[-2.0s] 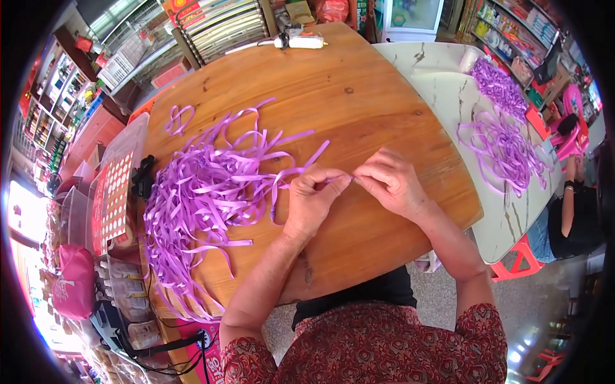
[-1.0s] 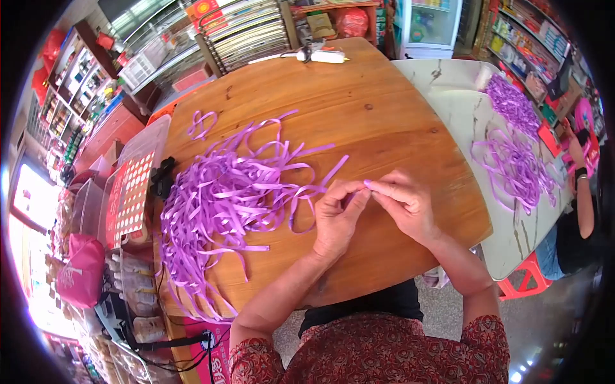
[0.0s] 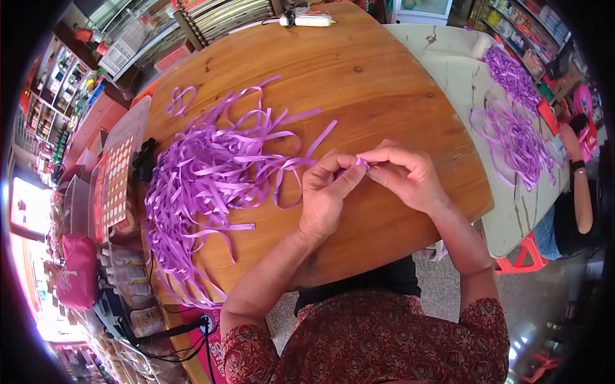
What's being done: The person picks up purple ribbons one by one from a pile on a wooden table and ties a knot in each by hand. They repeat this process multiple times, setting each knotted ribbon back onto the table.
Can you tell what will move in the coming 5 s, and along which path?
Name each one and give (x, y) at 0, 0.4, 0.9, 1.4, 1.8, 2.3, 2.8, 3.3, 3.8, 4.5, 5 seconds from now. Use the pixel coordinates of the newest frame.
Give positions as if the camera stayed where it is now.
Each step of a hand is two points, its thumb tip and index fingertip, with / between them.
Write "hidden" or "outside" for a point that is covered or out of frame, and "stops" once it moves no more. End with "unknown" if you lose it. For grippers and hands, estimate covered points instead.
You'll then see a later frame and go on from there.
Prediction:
purple satin ribbon: (361, 163) (355, 168) (361, 169) (365, 166) (367, 170) (364, 169) (369, 172) (367, 172) (370, 167) (352, 167) (347, 176)
left hand: (360, 167)/(361, 165) (360, 170)/(361, 169) (362, 170)/(360, 167) (363, 172)/(361, 167) (361, 174)/(364, 168) (358, 172)/(359, 164) (366, 180)/(366, 169) (366, 183)/(366, 170) (357, 170)/(364, 169) (341, 166)/(343, 170) (339, 168)/(341, 174)
right hand: (371, 172)/(363, 159) (376, 178)/(364, 165) (377, 171)/(379, 154) (376, 168)/(378, 166) (376, 167)/(373, 168) (378, 168)/(375, 163) (379, 173)/(381, 170) (383, 167)/(383, 165) (382, 169)/(379, 145) (372, 177)/(370, 162) (364, 180)/(372, 175)

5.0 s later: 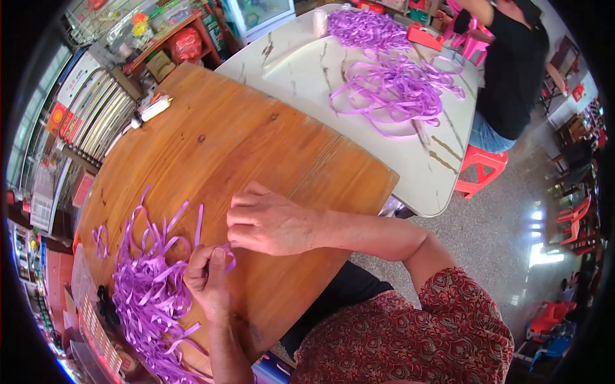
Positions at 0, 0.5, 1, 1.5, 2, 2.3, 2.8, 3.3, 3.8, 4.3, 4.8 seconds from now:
purple satin ribbon: (229, 251) (227, 242) (228, 217) (225, 226) (225, 261) (223, 282) (237, 288) (228, 240) (232, 239) (208, 230) (241, 280)
left hand: (220, 247)/(225, 250) (215, 245)/(219, 242) (223, 251)/(216, 242) (204, 278)/(195, 270) (207, 283)/(202, 277) (231, 285)/(228, 277) (238, 293)/(235, 287) (171, 313)/(168, 311) (146, 336)/(144, 333) (133, 332)/(131, 325) (182, 298)/(161, 284)
right hand: (245, 246)/(247, 238) (244, 220)/(231, 212) (263, 167)/(255, 159) (316, 101)/(307, 99) (259, 169)/(247, 141) (248, 286)/(215, 275) (248, 280)/(239, 283) (329, 138)/(328, 137) (373, 105)/(371, 104) (369, 81)/(358, 76) (285, 164)/(271, 159)

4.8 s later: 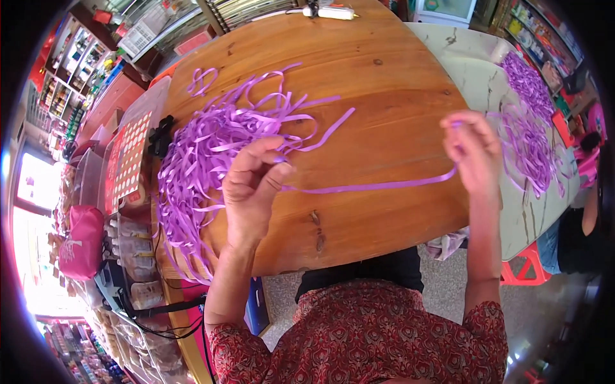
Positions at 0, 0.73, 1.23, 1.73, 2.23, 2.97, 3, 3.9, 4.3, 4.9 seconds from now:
purple satin ribbon: (370, 187) (354, 178) (362, 182) (362, 188) (362, 197) (396, 211) (397, 209) (369, 189) stops
left hand: (287, 167)/(279, 140) (344, 186)/(342, 150) (349, 181)/(352, 166) (354, 185)/(354, 175) (352, 183)/(354, 172) (311, 156)/(305, 127) (315, 159)/(309, 130) (353, 178)/(349, 159) (352, 176)/(352, 161) (359, 184)/(358, 167)
right hand: (461, 128)/(455, 116) (356, 187)/(349, 171) (364, 176)/(359, 162) (364, 178)/(342, 155) (361, 182)/(353, 163) (484, 129)/(486, 105) (468, 136)/(468, 112) (369, 176)/(366, 162) (368, 180)/(366, 163) (370, 178)/(372, 161)

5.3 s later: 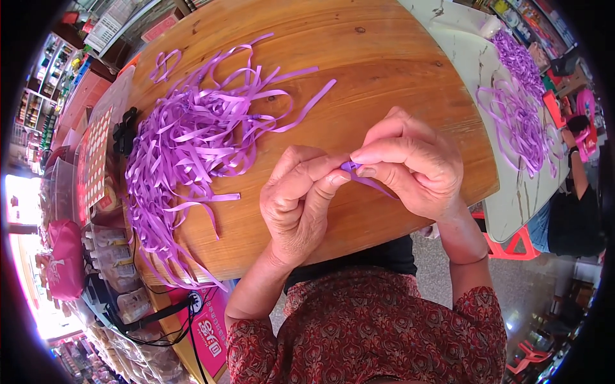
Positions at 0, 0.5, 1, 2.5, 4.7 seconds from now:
purple satin ribbon: (357, 178) (358, 181) (361, 183) (361, 191) hidden
left hand: (347, 173)/(345, 157) (359, 186)/(354, 172) (365, 195)/(357, 175) (360, 202)/(358, 197) (392, 229)/(400, 218)
right hand: (360, 170)/(361, 155) (364, 184)/(368, 167) (368, 193)/(363, 161) (367, 202)/(360, 175) (279, 130)/(274, 121)

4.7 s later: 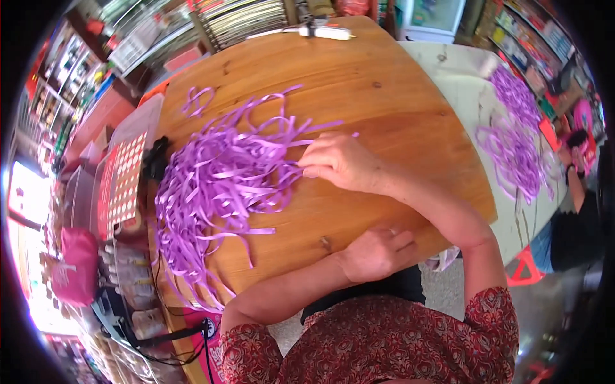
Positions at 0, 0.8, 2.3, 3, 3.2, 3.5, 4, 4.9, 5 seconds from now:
purple satin ribbon: (355, 135) (355, 135) (368, 187) (356, 233) (357, 233) (353, 233) (354, 234) (356, 243) (358, 242)
left hand: (401, 259)/(408, 249) (401, 256)/(404, 247) (251, 135)/(248, 125) (363, 181)/(361, 171) (368, 177)/(372, 157) (332, 153)/(329, 138) (352, 165)/(356, 144) (341, 166)/(345, 163) (340, 166)/(344, 162)
right hand: (308, 178)/(303, 169) (315, 112)/(306, 117) (457, 141)/(449, 136) (453, 165)/(450, 158) (439, 168)/(437, 161) (385, 180)/(389, 165) (366, 175)/(368, 169) (363, 176)/(356, 163) (366, 173)/(358, 160)

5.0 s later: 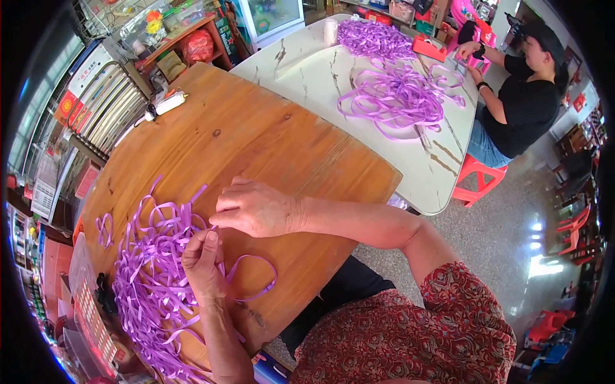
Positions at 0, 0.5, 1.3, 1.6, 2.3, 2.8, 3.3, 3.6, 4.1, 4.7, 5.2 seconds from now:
left hand: (211, 234)/(214, 228) (216, 232)/(215, 227) (222, 232)/(221, 228) (222, 230)/(222, 226) (230, 228)/(228, 226) (223, 235)/(225, 232) (235, 237)/(237, 235) (236, 238)/(236, 236) (231, 234)/(228, 233) (223, 240)/(220, 234) (221, 240)/(220, 234)
right hand: (233, 228)/(218, 222) (235, 167)/(223, 161) (242, 227)/(236, 224) (237, 232)/(224, 235) (235, 222)/(224, 220) (234, 232)/(222, 229) (248, 236)/(224, 235) (247, 230)/(229, 220) (237, 231)/(230, 225) (230, 228)/(229, 229) (234, 231)/(225, 231)

